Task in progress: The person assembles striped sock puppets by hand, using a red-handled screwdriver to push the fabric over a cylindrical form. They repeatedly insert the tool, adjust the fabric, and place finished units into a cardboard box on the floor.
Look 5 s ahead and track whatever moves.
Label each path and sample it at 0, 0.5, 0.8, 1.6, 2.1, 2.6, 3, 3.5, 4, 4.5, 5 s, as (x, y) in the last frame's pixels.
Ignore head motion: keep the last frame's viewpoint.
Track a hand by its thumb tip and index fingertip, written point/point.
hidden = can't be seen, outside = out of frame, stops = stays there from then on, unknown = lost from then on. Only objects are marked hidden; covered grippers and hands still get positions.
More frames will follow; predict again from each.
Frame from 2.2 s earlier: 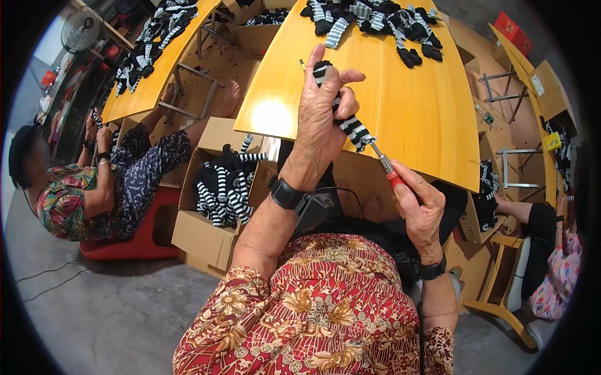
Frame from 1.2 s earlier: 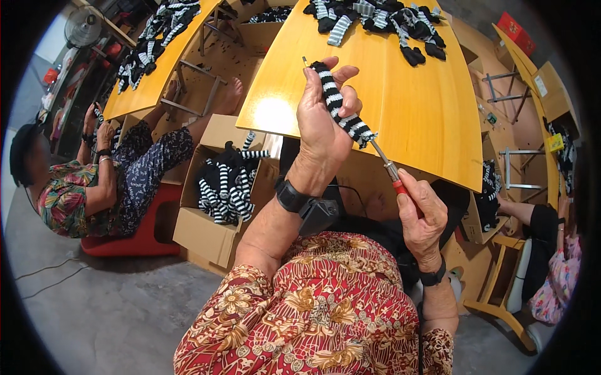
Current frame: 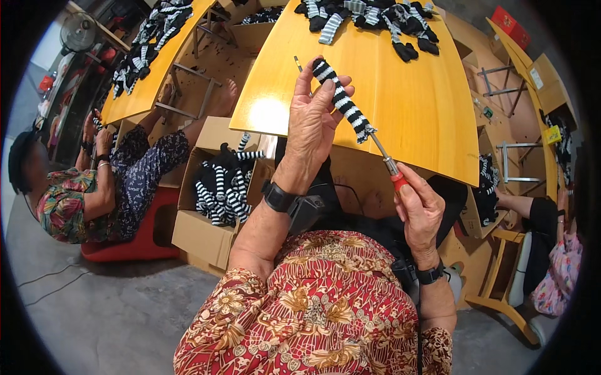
black-and-white striped sock: (343, 101) (347, 101) (342, 101) (352, 105) (349, 110) (356, 114) (359, 125) (376, 127) (350, 127) (347, 109) (363, 122)
red-handled screwdriver: (391, 166) (399, 176) (401, 183) (403, 187) (403, 188) (407, 185) (404, 185) (410, 183) (399, 198) (397, 191) (395, 184)
left hand: (328, 83)/(322, 68) (335, 83)/(335, 74) (333, 84)/(334, 77) (341, 91)/(352, 92) (355, 104)/(353, 95) (365, 123)/(356, 95) (357, 139)/(337, 92) (372, 128)/(364, 103) (335, 98)/(349, 94) (356, 92)/(367, 85) (389, 110)/(386, 102)
right hand: (404, 186)/(401, 165) (412, 196)/(409, 174) (415, 204)/(410, 184) (414, 209)/(411, 189) (417, 209)/(413, 190) (422, 202)/(415, 187) (423, 199)/(412, 186) (427, 201)/(416, 183) (410, 219)/(408, 198) (409, 213)/(406, 192) (402, 202)/(403, 181)

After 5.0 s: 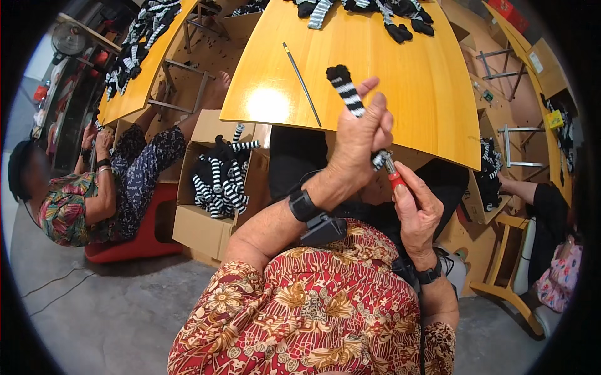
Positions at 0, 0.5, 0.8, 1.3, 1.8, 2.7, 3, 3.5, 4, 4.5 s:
black-and-white striped sock: (354, 105) (342, 100) (345, 109) (336, 109) (339, 98) (334, 97) (336, 96) (352, 116) (351, 118) (351, 125)
red-handled screwdriver: (391, 169) (383, 159) (384, 162) (378, 156) (371, 148) (370, 146) (375, 149) (387, 169) (381, 178) (393, 187)
left hand: (379, 91)/(378, 83) (337, 74)/(358, 72) (321, 68)/(339, 65) (309, 72)/(326, 67) (317, 65)/(327, 60) (312, 66)/(323, 62) (316, 63)/(323, 61) (324, 73)/(334, 62) (333, 80)/(328, 74) (319, 91)/(312, 77)
right hand: (399, 187)/(399, 166) (391, 173)/(392, 147) (394, 180)/(393, 155) (388, 175)/(389, 150) (379, 170)/(379, 143) (372, 164)/(378, 131) (380, 169)/(386, 128) (397, 180)/(382, 153) (386, 193)/(384, 160) (400, 200)/(394, 168)

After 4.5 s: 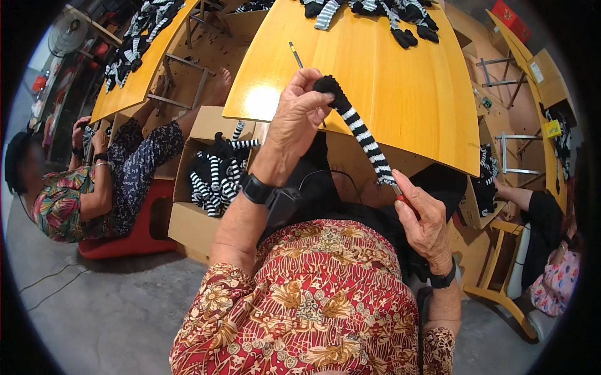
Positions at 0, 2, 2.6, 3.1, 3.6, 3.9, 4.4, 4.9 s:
black-and-white striped sock: (357, 128) (369, 138) (362, 139) (365, 138) (375, 134) (372, 127) (375, 134) (373, 137)
left hand: (327, 93)/(321, 78) (339, 105)/(342, 89) (339, 104)/(339, 83) (341, 101)/(335, 85) (350, 109)/(344, 98) (341, 97)/(337, 85) (349, 113)/(344, 98) (349, 103)/(348, 86)

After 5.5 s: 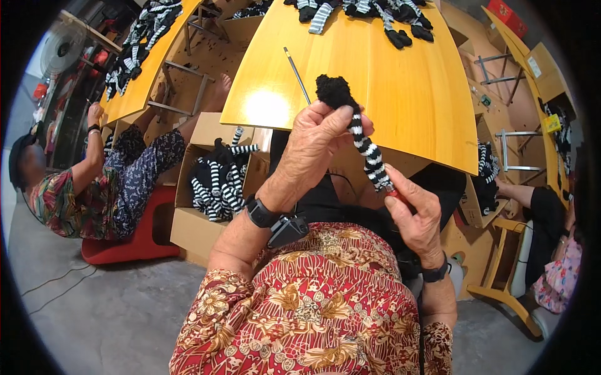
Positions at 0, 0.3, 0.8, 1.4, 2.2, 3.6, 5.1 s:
black-and-white striped sock: (359, 134) (355, 136) (342, 149) (352, 129) (357, 130) (363, 121) (367, 112)
red-handled screwdriver: (390, 190) (402, 190) (388, 192) (399, 180) (394, 185) (393, 182) (399, 171)
left hand: (342, 106)/(355, 104) (330, 100)/(338, 91) (330, 127)/(332, 105) (318, 104)/(323, 101) (329, 101)/(330, 91) (340, 88)/(338, 83) (344, 77)/(347, 77)
right hand: (393, 200)/(389, 168) (406, 203)/(399, 172) (394, 203)/(387, 170) (400, 190)/(388, 167) (397, 195)/(396, 167) (392, 189)/(397, 158) (398, 183)/(400, 152)

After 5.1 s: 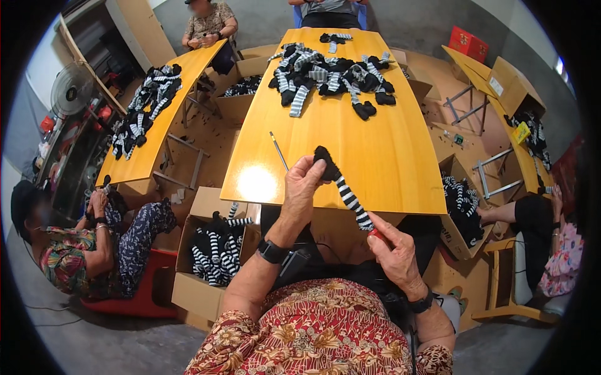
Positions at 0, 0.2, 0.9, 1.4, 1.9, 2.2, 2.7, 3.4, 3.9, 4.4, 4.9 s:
black-and-white striped sock: (342, 187) (342, 191) (343, 205) (342, 201) (347, 190) (347, 195) (340, 194) (344, 188) (339, 190) (330, 194) (336, 194)
red-handled screwdriver: (372, 231) (370, 232) (381, 247) (380, 245) (376, 237) (379, 240) (374, 243) (371, 240) stops
left hand: (321, 161)/(324, 161) (326, 171)/(326, 171) (315, 181)/(320, 167) (314, 172)/(316, 165) (324, 169)/(329, 165) (321, 168)/(322, 163) (313, 167)/(316, 154) (326, 171)/(330, 159) (321, 167)/(325, 163) (305, 161)/(312, 160) (311, 170)/(310, 165)
right hand: (373, 240)/(371, 215) (370, 237)/(370, 212) (385, 252)/(376, 230) (382, 255)/(375, 231) (377, 248)/(376, 224) (384, 249)/(376, 225) (379, 253)/(371, 229) (373, 244)/(368, 219) (371, 240)/(364, 217) (379, 241)/(368, 221) (376, 250)/(372, 225)

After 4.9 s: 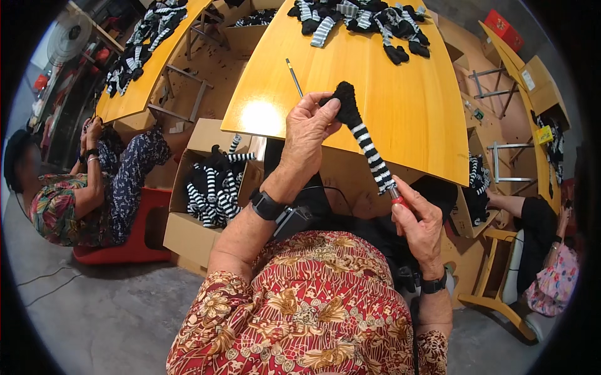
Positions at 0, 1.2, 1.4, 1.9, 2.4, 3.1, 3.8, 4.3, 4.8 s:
black-and-white striped sock: (362, 135) (374, 132) (371, 130) (356, 142) (357, 135) (366, 135) (360, 137) (363, 137) (356, 137)
left hand: (336, 102)/(334, 96) (357, 115)/(355, 108) (359, 121)/(357, 112) (336, 103)/(338, 102) (338, 102)/(345, 102) (350, 104)/(347, 106) (339, 106)/(342, 106) (349, 105)/(346, 112) (329, 92)/(337, 94)
right hand: (397, 209)/(397, 179) (394, 203)/(395, 176) (390, 195)/(394, 169) (393, 207)/(395, 178) (392, 197)/(393, 168) (388, 204)/(391, 175) (394, 195)/(393, 166) (384, 202)/(384, 174) (388, 196)/(389, 166)

